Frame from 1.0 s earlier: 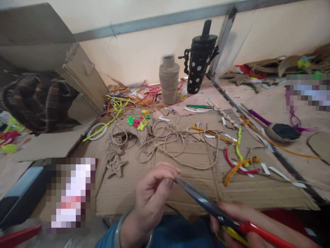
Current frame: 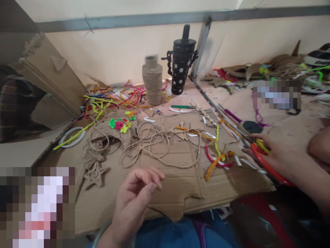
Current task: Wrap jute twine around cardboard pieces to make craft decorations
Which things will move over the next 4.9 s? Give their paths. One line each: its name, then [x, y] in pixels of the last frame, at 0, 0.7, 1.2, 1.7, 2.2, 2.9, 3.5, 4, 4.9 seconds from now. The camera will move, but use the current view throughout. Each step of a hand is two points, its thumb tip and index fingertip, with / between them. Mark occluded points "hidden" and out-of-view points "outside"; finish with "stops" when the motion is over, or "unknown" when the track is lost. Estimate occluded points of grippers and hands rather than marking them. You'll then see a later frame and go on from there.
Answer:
red and yellow handled scissors: [255, 148] [222, 124] [228, 124] stops
loose jute twine: [173, 152] [173, 152] [173, 152] [173, 152] [172, 149] [156, 148] [162, 151] [161, 148] [171, 151]
left hand: [152, 183]/[152, 189] [145, 173]/[153, 191] unknown
right hand: [244, 147]/[249, 138] [222, 126]/[225, 120] [222, 124]/[223, 125] [204, 124]/[208, 121] [188, 130]/[188, 129] [159, 164]/[156, 166] [167, 155]/[166, 159] [166, 156]/[165, 159] [189, 113]/[190, 110]

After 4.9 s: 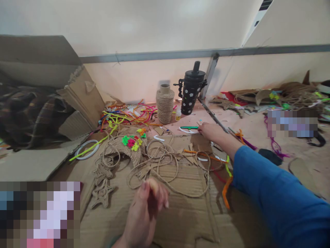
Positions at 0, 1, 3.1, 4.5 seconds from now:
curved white strip: [188, 132] [190, 143] stops
left hand: [146, 179]/[155, 203] [145, 172]/[145, 206] [165, 192]/[169, 201] [145, 172]/[143, 199]
right hand: [198, 135]/[199, 131] [181, 167]/[177, 167] unknown

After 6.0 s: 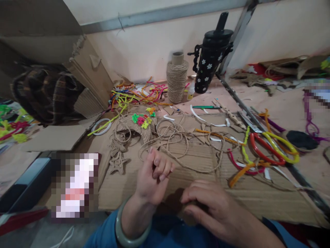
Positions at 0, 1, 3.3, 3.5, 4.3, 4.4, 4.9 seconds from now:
left hand: [153, 149]/[157, 166] [147, 149]/[160, 166] [151, 155]/[165, 176] [154, 155]/[165, 176] [158, 151]/[168, 171] [156, 150]/[166, 169] [173, 161]/[172, 167]
right hand: [185, 209]/[183, 208] [182, 208]/[179, 205] [173, 181]/[176, 182] [167, 181]/[178, 186] [177, 171]/[184, 177] [178, 170]/[181, 175] [183, 172]/[178, 170]

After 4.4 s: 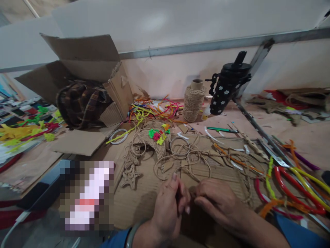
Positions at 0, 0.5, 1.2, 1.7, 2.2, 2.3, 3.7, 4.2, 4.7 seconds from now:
loose jute twine: [196, 164] [196, 164] [196, 164] [196, 164] [196, 164] [196, 164] [204, 174] [211, 180] [238, 167]
left hand: [176, 172]/[183, 194] [193, 188]/[190, 194] [198, 197]/[190, 199] [207, 210]/[214, 194] [201, 202]/[213, 202] [202, 202]/[212, 202] [210, 209]/[205, 216] [191, 185]/[196, 195] [190, 184]/[191, 198]
right hand: [197, 198]/[198, 204] [203, 203]/[198, 198] [207, 202]/[205, 203] [199, 210]/[205, 220] [200, 206]/[189, 206] [201, 206]/[190, 207] [221, 194]/[218, 197] [230, 184]/[219, 180] unknown

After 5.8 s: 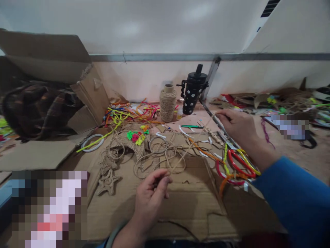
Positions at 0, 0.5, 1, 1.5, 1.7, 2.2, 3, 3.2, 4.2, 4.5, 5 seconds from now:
cardboard piece with red mark: [190, 195] [190, 195] [188, 196] [208, 175] [212, 183] [171, 149] [184, 162] [196, 181] [167, 152] [173, 153] [186, 178]
loose jute twine: [192, 143] [175, 140] stops
left hand: [168, 176]/[168, 172] [162, 174]/[164, 172] [161, 173]/[164, 172] [155, 168]/[157, 160] [163, 178]/[170, 168] [165, 171]/[166, 167] [170, 173]/[167, 166] [176, 178]/[172, 172] [170, 172]/[168, 169] [174, 174]/[173, 170] [158, 213]/[166, 200]
right hand: [219, 114]/[216, 114] [196, 173]/[190, 158] [195, 166]/[197, 165] [214, 148]/[208, 147] [219, 149]/[211, 148] [235, 134]/[215, 137] [219, 146]/[212, 139] [223, 147]/[216, 139] [210, 160]/[206, 157] [200, 175]/[189, 164] [210, 185]/[202, 169]

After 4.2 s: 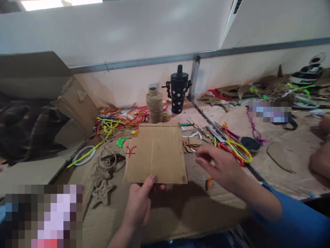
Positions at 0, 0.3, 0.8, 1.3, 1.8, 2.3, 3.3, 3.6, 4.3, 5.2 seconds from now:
cardboard piece with red mark: [157, 154] [163, 156] [178, 178] [170, 185] [170, 189] stops
jute-wrapped crescent with flowers: [121, 145] [121, 145] [121, 145] [121, 145] [121, 145] [118, 147] [129, 162] [140, 173] [157, 170] [157, 153]
left hand: [158, 175]/[157, 172] [162, 176]/[162, 172] [152, 217]/[156, 203] [157, 215]/[161, 209] [161, 222]/[161, 210] [162, 223]/[160, 214] [116, 201]/[103, 186] [125, 190]/[125, 185] [134, 191]/[136, 187] outside/[141, 236]
right hand: [195, 157]/[193, 154] [186, 173]/[178, 163] [199, 181]/[194, 166] unknown

